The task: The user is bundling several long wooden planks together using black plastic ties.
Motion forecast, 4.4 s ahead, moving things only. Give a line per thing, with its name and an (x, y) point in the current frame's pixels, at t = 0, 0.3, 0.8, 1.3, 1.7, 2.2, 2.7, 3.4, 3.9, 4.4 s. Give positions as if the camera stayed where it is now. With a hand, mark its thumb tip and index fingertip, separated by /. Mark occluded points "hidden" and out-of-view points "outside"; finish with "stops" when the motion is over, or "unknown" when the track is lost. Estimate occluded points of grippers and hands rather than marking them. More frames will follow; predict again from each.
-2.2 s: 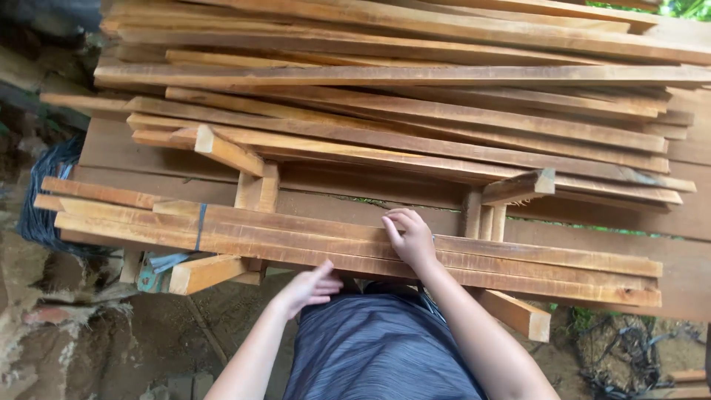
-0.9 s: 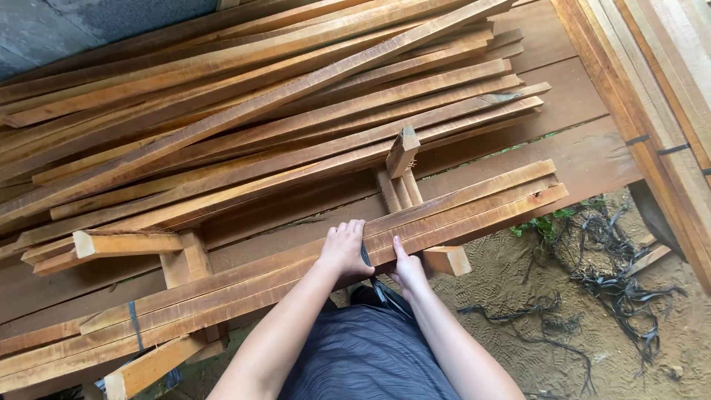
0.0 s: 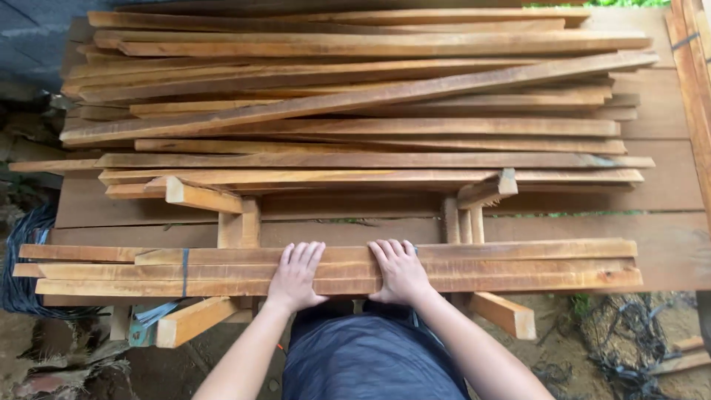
tied bundle of wooden planks: (336, 270) (328, 271) (324, 270) (319, 271) (331, 271) (329, 263) (322, 280) (324, 282) (338, 284) (358, 285)
left hand: (325, 300)/(323, 244) (325, 300)/(324, 244) (327, 297)/(324, 244) (330, 300)/(324, 245) (331, 283)/(321, 262) (330, 277)/(318, 245) (318, 297)/(321, 262) (332, 302)/(324, 263) (404, 257)/(387, 255) (486, 259)/(451, 270)
right hand: (373, 300)/(374, 244) (373, 298)/(374, 244) (373, 298)/(374, 244) (367, 300)/(370, 244) (363, 279)/(381, 260) (364, 278)/(382, 244) (375, 301)/(382, 265) (370, 302)/(382, 266) (430, 297)/(426, 296) (482, 263)/(456, 275)

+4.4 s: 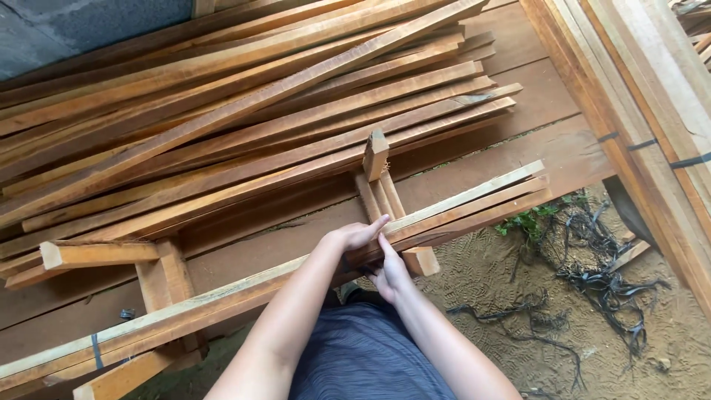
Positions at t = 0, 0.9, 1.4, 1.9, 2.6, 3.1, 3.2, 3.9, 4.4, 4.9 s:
tied bundle of wooden planks: (278, 282) (264, 286) (243, 298) (224, 306) (235, 299) (230, 290) (231, 291) (244, 287) (244, 288) (269, 279)
left hand: (388, 215)/(373, 238) (257, 297)/(270, 303) (185, 299)/(218, 305) (171, 297)/(223, 299) (185, 296)/(228, 302) (218, 310)/(233, 297) (221, 310)/(238, 298) (220, 303)/(239, 310) (266, 312)/(275, 322) (338, 260)/(315, 243)
right hand: (380, 220)/(374, 240) (297, 290)/(297, 265) (219, 310)/(249, 288) (214, 311)/(247, 289) (270, 279)/(290, 267) (267, 295)/(276, 247) (274, 296)/(270, 243) (286, 300)/(271, 249) (269, 274)/(269, 255) (368, 254)/(365, 268)

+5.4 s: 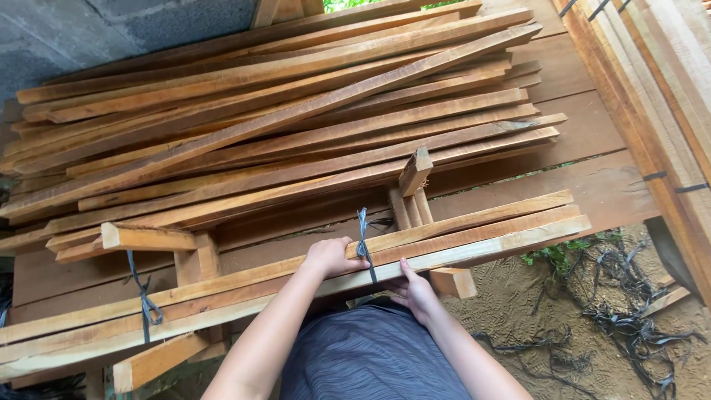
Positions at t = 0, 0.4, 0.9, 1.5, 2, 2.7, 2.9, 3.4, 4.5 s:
tied bundle of wooden planks: (302, 282) (302, 283) (299, 281) (281, 286) (282, 286) (281, 285) (275, 285) (274, 284) (296, 276)
left hand: (367, 268)/(349, 247) (346, 292)/(346, 241) (347, 296)/(338, 242) (271, 315)/(264, 262) (274, 314)/(263, 264) (279, 312)/(263, 264) (256, 298)/(254, 289) (224, 311)/(231, 343) (216, 303)/(241, 289)
right hand: (402, 255)/(400, 271) (400, 239)/(391, 258) (364, 293)/(363, 294) (320, 305)/(300, 251) (316, 305)/(301, 253) (311, 304)/(298, 253) (305, 280)/(312, 245) (321, 269)/(347, 246) (342, 258)/(368, 228)

